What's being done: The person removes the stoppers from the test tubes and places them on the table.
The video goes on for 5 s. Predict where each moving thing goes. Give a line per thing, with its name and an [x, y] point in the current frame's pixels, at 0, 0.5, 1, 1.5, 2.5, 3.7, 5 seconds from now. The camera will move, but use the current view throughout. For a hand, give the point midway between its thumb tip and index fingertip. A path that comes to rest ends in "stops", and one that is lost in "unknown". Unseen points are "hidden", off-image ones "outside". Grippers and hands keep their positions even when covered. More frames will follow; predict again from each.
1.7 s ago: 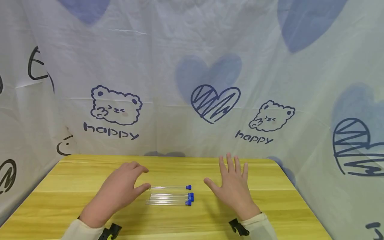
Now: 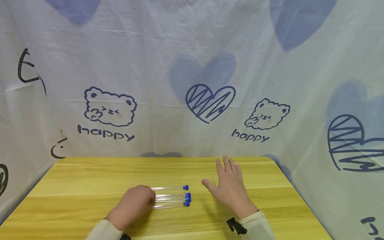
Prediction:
clear test tube: [167, 206] [166, 207] [170, 169] [168, 157] [172, 160] [169, 164] [171, 163]
blue stopper: [187, 204] [186, 204] [194, 167] [192, 155] [202, 160] [198, 162] [201, 160]
left hand: [147, 198] [149, 205] [154, 170] [152, 158] [150, 159] [148, 164] [151, 165]
right hand: [208, 166] [208, 168] [207, 171] [199, 161] stops

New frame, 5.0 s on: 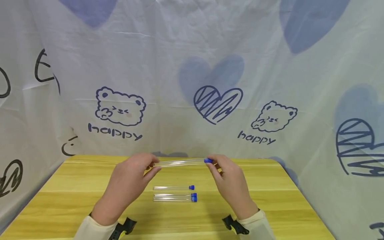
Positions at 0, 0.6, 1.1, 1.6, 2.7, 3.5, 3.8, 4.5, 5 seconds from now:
blue stopper: [209, 161] [208, 162] [207, 165] [207, 165] [204, 171] [208, 164] [207, 164] [212, 161] [213, 161]
right hand: [204, 160] [204, 162] [204, 164] [204, 164] [201, 169] [203, 164] [203, 164] [208, 159] [208, 160]

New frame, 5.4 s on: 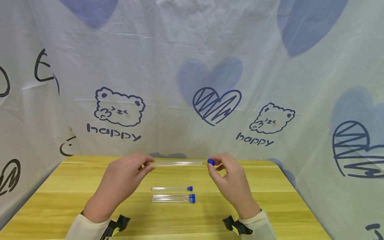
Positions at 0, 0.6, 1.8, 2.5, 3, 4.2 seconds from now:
clear test tube: [176, 163] [176, 179] [171, 183] [174, 187] stops
blue stopper: [211, 162] [213, 161] [211, 163] [208, 164] [207, 165] [206, 169]
left hand: [155, 164] [160, 175] [158, 178] [162, 181] [162, 176] [154, 170]
right hand: [206, 161] [209, 161] [206, 162] [204, 163] [203, 164] [201, 168]

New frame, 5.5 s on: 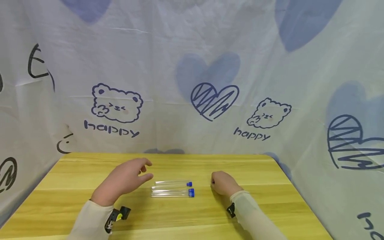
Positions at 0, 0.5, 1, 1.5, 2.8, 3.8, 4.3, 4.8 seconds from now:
left hand: [153, 169] [153, 169] [152, 166] [152, 167] [151, 168] [158, 181] [157, 187] [153, 189]
right hand: [212, 181] [210, 172] [201, 162] [203, 164] [202, 169] [202, 173] stops

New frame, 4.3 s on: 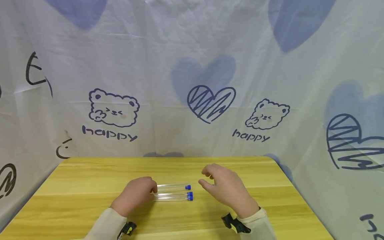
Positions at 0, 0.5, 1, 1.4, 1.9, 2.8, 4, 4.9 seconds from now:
clear test tube with blue stopper: [171, 199] [172, 199] [172, 201] [174, 197] [175, 175] [174, 167] stops
left hand: [155, 191] [150, 193] [153, 197] [152, 196] [154, 179] [153, 167] stops
right hand: [199, 177] [199, 176] [199, 177] [199, 177] [194, 167] [195, 168] [197, 166] [199, 167]

